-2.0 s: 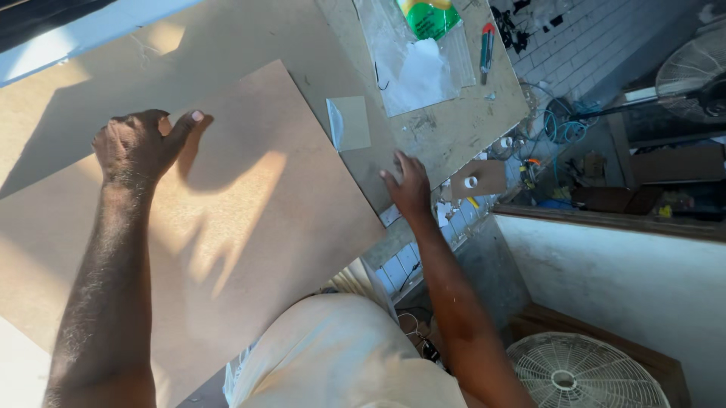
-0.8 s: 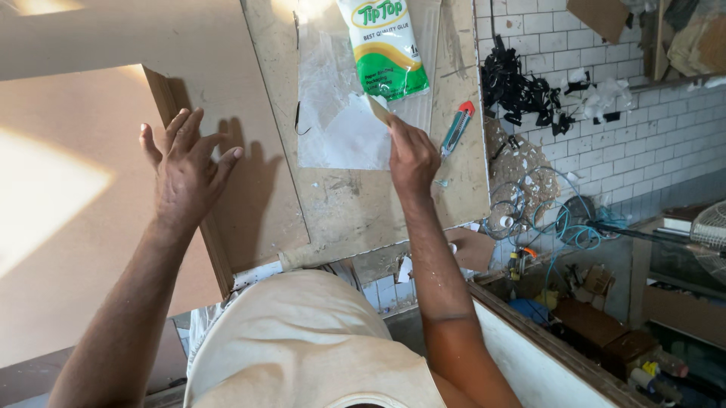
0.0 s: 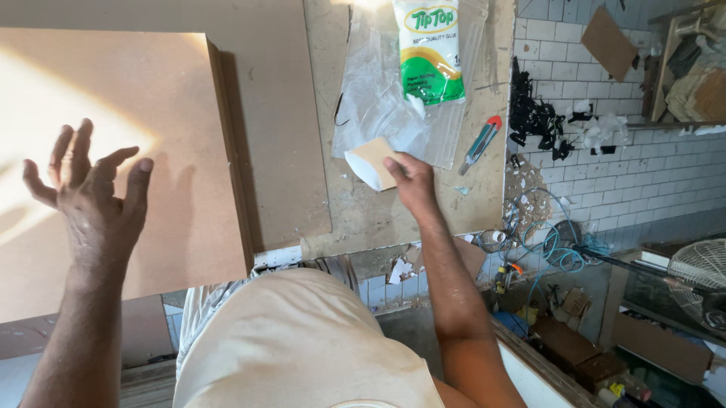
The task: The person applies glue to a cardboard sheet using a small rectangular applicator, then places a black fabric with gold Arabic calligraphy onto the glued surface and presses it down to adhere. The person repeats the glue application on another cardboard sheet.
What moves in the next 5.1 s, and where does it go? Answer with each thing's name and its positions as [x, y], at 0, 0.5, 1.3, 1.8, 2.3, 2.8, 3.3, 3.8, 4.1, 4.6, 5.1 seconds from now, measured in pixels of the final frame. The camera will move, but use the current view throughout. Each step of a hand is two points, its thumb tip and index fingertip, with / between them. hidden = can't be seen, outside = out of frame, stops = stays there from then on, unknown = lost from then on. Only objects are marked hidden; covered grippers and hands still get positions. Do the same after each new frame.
small rectangular glue applicator card: [373, 163] [288, 249] [154, 253] outside [34, 342] [256, 368] [243, 339] [105, 354] [180, 276] [163, 252] [66, 354]
large brown cardboard sheet: [96, 170] [96, 170] [96, 170] [96, 170] [96, 170] outside [84, 164] [107, 181] [107, 183] [105, 176] [119, 184]
left hand: [143, 158]/[132, 158] outside outside outside outside outside [78, 367]/[101, 357] outside outside outside outside
right hand: [385, 161]/[387, 154] [266, 282]/[274, 259] [116, 303]/[123, 290] outside outside outside/[243, 392] [215, 388]/[224, 364] [106, 386]/[84, 377] [138, 321]/[139, 309] [120, 288]/[130, 291] [23, 405]/[37, 381]

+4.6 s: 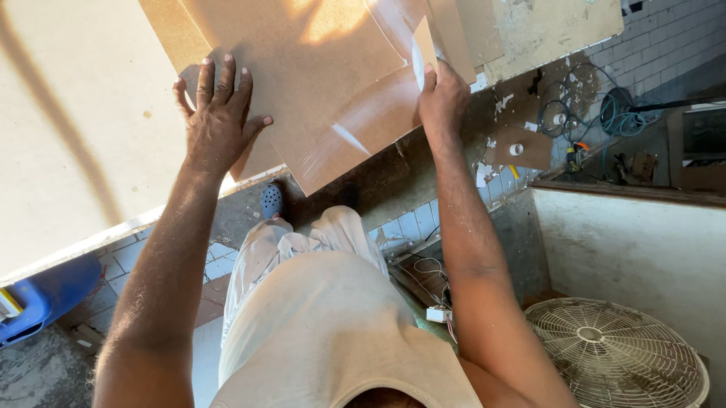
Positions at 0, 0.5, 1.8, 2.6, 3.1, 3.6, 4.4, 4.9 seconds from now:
small rectangular glue applicator card: [424, 51] [362, 167] [469, 50] [456, 39] [396, 39] [210, 142] outside [209, 157]
large brown cardboard sheet: [315, 51] [331, 49] [345, 21] [335, 27] [289, 16] stops
left hand: [273, 124]/[246, 73] [283, 132]/[263, 87] [264, 169]/[227, 142] [273, 176]/[222, 126] [177, 64]/[163, 58] [176, 63]/[165, 65] stops
right hand: [424, 64]/[427, 69] [378, 176]/[370, 170] [485, 57]/[475, 53] [454, 67]/[456, 57] [405, 62]/[406, 57] [253, 160]/[243, 149] outside [243, 166]/[226, 155]

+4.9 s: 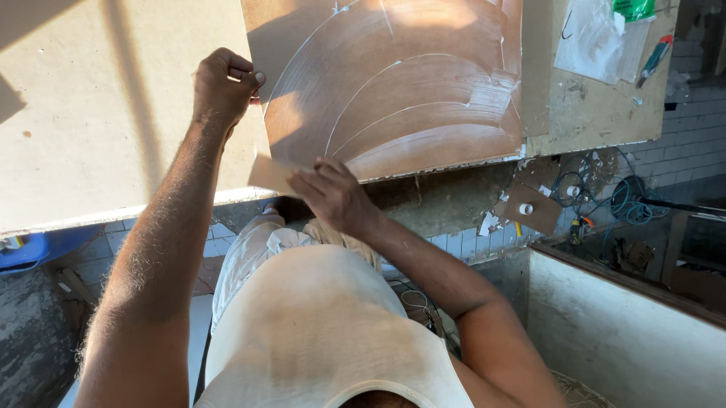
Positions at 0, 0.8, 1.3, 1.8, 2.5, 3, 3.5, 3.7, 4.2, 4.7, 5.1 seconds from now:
small rectangular glue applicator card: [273, 175] [287, 215] [515, 207] [576, 213] [492, 203] [493, 150] [445, 219] [511, 226] [554, 158] [506, 193] [488, 189]
large brown cardboard sheet: [386, 57] [386, 57] [417, 106] [421, 103] [433, 122] [427, 121] [427, 117] [458, 116] [452, 87] [438, 82] [428, 94]
left hand: [258, 74]/[249, 73] [267, 76]/[255, 74] [321, 65]/[322, 64] [439, 196]/[442, 198] [358, 180]/[347, 145] [344, 171]/[348, 147] [349, 173]/[351, 152] [411, 229]/[420, 201] [349, 208]/[329, 155] [337, 205]/[315, 160] [338, 209]/[304, 164]
right hand: [300, 189]/[290, 177] [316, 229]/[312, 214] [514, 226]/[515, 207] [570, 223]/[566, 209] [491, 217]/[488, 204] [485, 163]/[485, 169] [451, 232]/[444, 224] [512, 237]/[504, 227] [553, 168]/[543, 160] [503, 198]/[496, 187] [485, 197]/[483, 194]

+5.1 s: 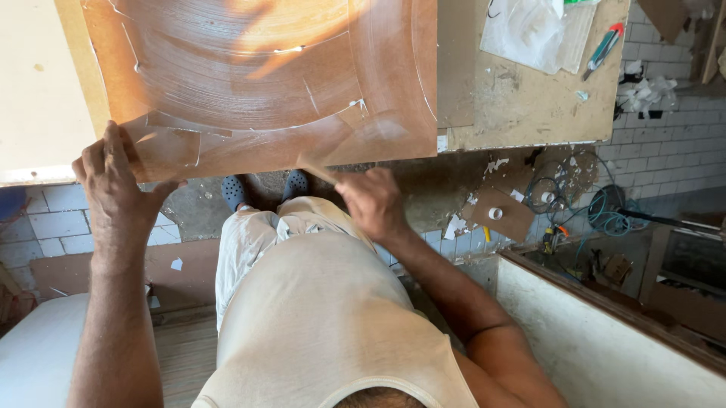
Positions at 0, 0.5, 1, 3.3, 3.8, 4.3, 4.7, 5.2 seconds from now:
small rectangular glue applicator card: [319, 171] [344, 7] [428, 58] [322, 72] stops
large brown cardboard sheet: [267, 57] [260, 63] [262, 47] outside stops
left hand: [185, 190]/[110, 132] [182, 186]/[107, 124] [187, 186]/[117, 130] outside outside outside outside outside
right hand: [346, 185]/[341, 181] [346, 48]/[339, 40] [439, 74]/[437, 67] [171, 156]/[192, 147] outside outside outside outside

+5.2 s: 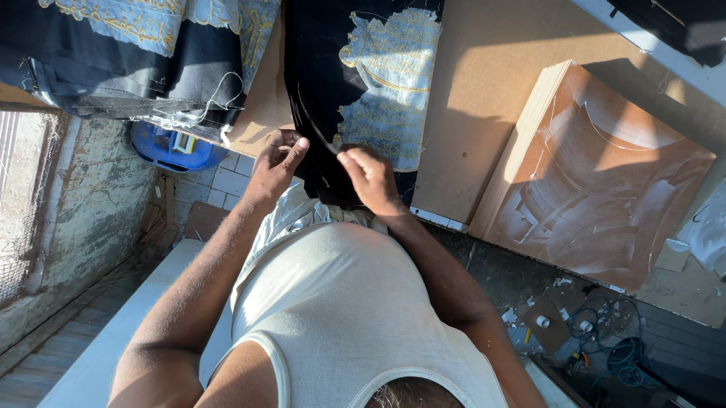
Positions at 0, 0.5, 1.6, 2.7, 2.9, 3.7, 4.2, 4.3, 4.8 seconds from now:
bundle of black embroidered fabrics with pale backing: [365, 96] [392, 94] [372, 111] [390, 100] [398, 101] [388, 100] [374, 99] [370, 98] [361, 94]
left hand: [304, 143]/[303, 142] [246, 98]/[239, 89] [251, 121]/[253, 111] [269, 119]/[287, 136] [269, 120]/[274, 135] [271, 137]/[244, 113] [255, 129]/[251, 143] [264, 125]/[248, 142] [372, 189]/[356, 160]
right hand: [346, 157]/[344, 156] [534, 158]/[530, 158] [319, 145]/[326, 154] [277, 149]/[303, 128] [289, 144]/[303, 124] [352, 155]/[349, 157] [493, 214]/[498, 232] [488, 218]/[507, 227] [469, 161]/[484, 160]

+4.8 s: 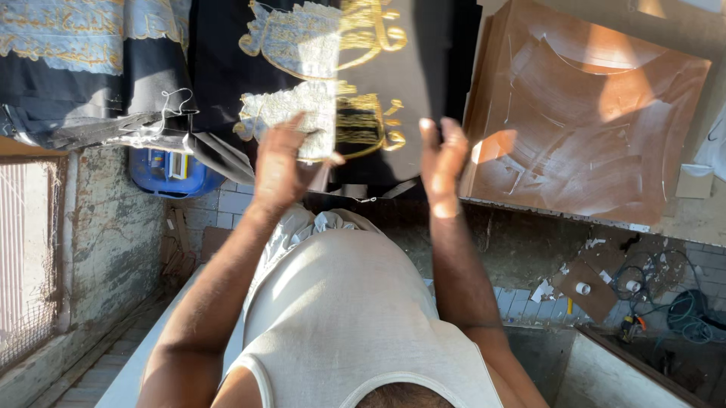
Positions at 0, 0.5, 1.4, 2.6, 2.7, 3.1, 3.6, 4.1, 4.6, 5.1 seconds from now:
bundle of black embroidered fabrics with pale backing: [335, 91] [351, 92] [295, 97] stops
black fabric sheet with gold calligraphy: hidden hidden [337, 89] [514, 309] [558, 331] [658, 332] [712, 373] [607, 266] [577, 222] [615, 184]
left hand: [332, 162]/[309, 137] [216, 150]/[201, 146] [262, 131]/[249, 111] [640, 369]/[653, 354] [672, 387]/[680, 366] [671, 338]/[682, 322] [528, 261]/[535, 257] [488, 211]/[484, 203] [458, 209]/[455, 204] [500, 105]/[495, 105]
right hand: [427, 118]/[444, 114] [375, 138]/[387, 125] [434, 135]/[442, 98] outside outside outside outside outside [697, 218]/[691, 218] outside

